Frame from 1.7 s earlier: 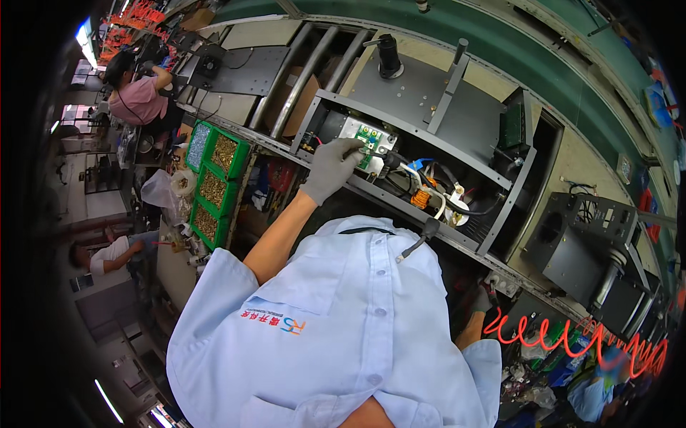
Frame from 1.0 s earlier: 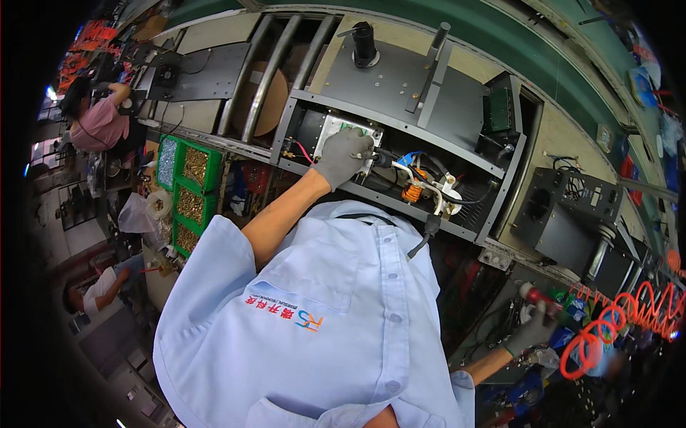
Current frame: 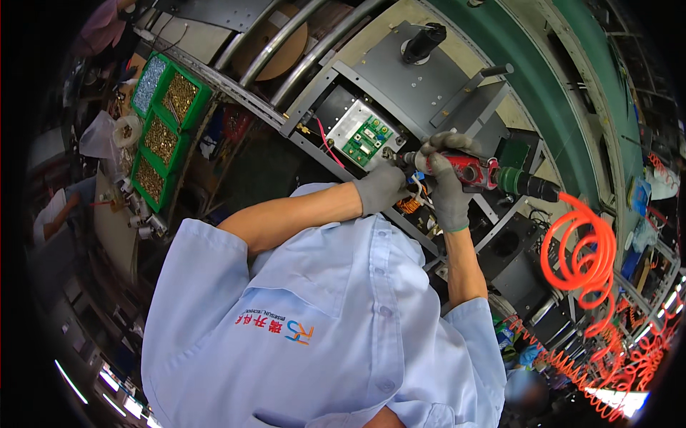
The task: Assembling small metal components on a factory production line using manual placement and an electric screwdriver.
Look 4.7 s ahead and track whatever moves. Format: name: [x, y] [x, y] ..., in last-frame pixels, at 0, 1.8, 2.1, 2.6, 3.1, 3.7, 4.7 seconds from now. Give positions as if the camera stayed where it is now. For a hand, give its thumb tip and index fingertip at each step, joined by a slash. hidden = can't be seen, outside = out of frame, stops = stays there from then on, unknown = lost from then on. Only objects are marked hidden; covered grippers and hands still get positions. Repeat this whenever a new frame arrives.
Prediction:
red pneumatic screwdriver: [472, 171] [465, 176] [433, 203] [452, 188] [460, 156] [448, 147] [452, 153]
left hand: [407, 194]/[395, 192] [418, 179]/[420, 163] [433, 174]/[431, 163] [439, 173]/[435, 158] [427, 176]/[421, 153] [433, 173]/[423, 150] [432, 171]/[430, 152]
right hand: [436, 157]/[449, 143] [427, 152]/[446, 142] [405, 171]/[412, 167] [419, 158]/[431, 152] [424, 142]/[437, 128] [414, 136]/[425, 123] [416, 139]/[426, 129]

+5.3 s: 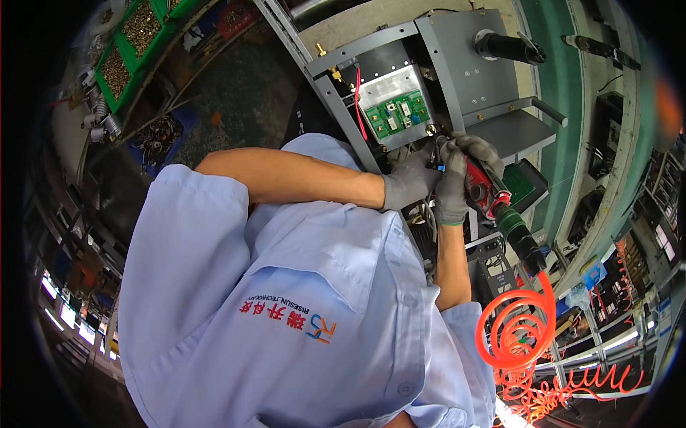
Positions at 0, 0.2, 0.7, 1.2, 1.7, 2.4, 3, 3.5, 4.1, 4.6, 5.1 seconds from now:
red pneumatic screwdriver: [486, 193] [488, 189] [487, 184] [488, 177] [509, 311] [396, 251] [393, 243] [386, 244] hidden hidden hidden
left hand: [447, 175]/[447, 142] [447, 174]/[447, 143] [447, 174]/[449, 147] [450, 166]/[453, 156] [429, 164]/[426, 166] [411, 153]/[420, 143] [406, 149]/[413, 134] [404, 154]/[412, 139] [407, 160]/[417, 146] [390, 152]/[405, 150] [384, 148]/[398, 144]
right hand: [454, 148]/[473, 151] [455, 146]/[473, 149] [457, 146]/[473, 147] [459, 142]/[475, 137] [506, 294]/[526, 281] [397, 242]/[399, 245] [392, 236]/[396, 238] [385, 237]/[389, 239] [440, 234]/[446, 227] [429, 207]/[427, 213] [440, 215]/[442, 216]

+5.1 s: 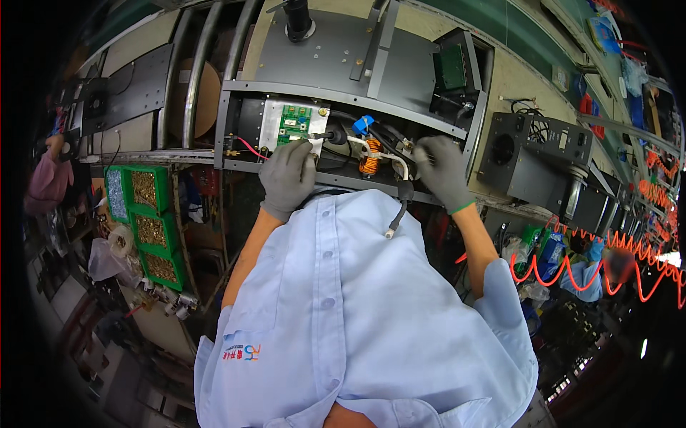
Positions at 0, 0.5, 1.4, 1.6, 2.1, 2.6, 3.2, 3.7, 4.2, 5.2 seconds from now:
gray metal machine chassis: [359, 98] [357, 100] [364, 85] [363, 68] [379, 63] [363, 96] [353, 87] [359, 92] [374, 93] [383, 61]
left hand: [307, 156]/[308, 144] [232, 168]/[236, 166] [281, 152]/[285, 155] [276, 136]/[279, 138] [282, 125]/[286, 124] [302, 133]/[311, 131] [325, 132]/[328, 130] [251, 158]/[259, 158] [276, 110]/[290, 120] [293, 54]/[287, 46]
right hand: [418, 149]/[426, 148] [468, 88]/[478, 84] [476, 31]/[477, 26] [490, 28]/[492, 23] [528, 90]/[543, 76] [507, 174]/[524, 156] [495, 158]/[511, 146] [499, 160]/[504, 147] [494, 157]/[508, 144] [477, 145]/[498, 139]

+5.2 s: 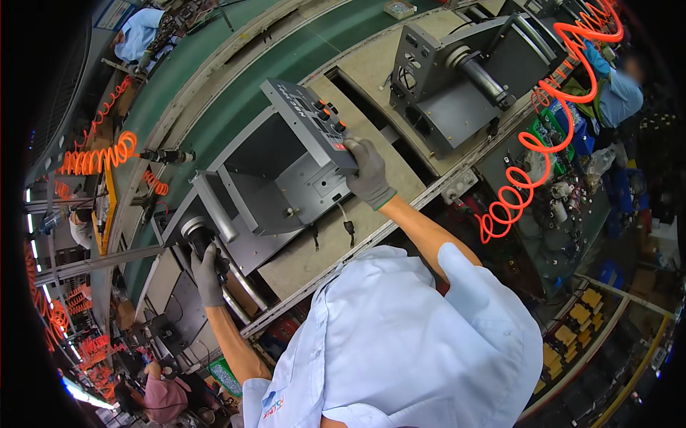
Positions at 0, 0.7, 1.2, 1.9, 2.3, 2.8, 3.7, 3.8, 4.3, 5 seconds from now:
gray metal machine chassis: [268, 184] [288, 165] [312, 155] [327, 151] [310, 158] [306, 153] stops
left hand: [212, 244]/[210, 241] [229, 222]/[223, 215] [250, 197]/[243, 199] [259, 186]/[241, 188] [257, 184]/[239, 183] [390, 316]/[391, 302] [390, 309]/[391, 304] [391, 297]/[391, 293] [340, 297]/[342, 277] [305, 325]/[308, 312]
right hand: [351, 162]/[348, 141] [382, 136]/[378, 116] [411, 109]/[411, 91] [413, 136]/[431, 108] [415, 240]/[418, 227] [423, 298]/[418, 284] [372, 302]/[341, 284] [368, 287]/[335, 272] [289, 287]/[274, 283] [268, 212]/[266, 201]

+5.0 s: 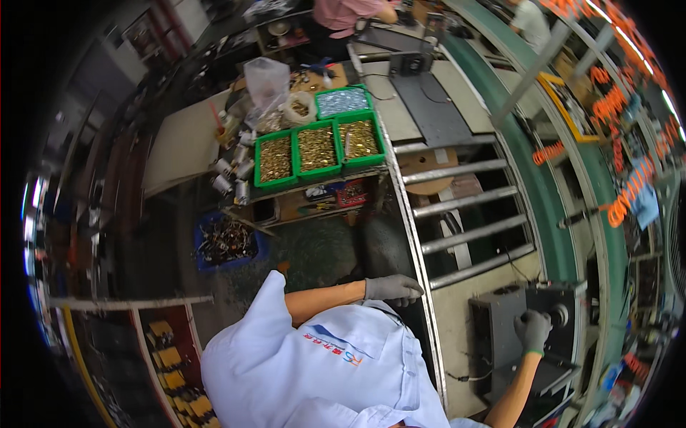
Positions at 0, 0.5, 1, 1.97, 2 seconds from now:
left hand: [417, 295]/[422, 296] [389, 263]/[394, 266] [411, 243]/[414, 248] [438, 192]/[437, 199] [434, 187]/[434, 193]
right hand: [519, 319]/[525, 321] [523, 326]/[529, 322] [528, 315]/[545, 314] [514, 339]/[538, 353] [513, 337]/[538, 351]

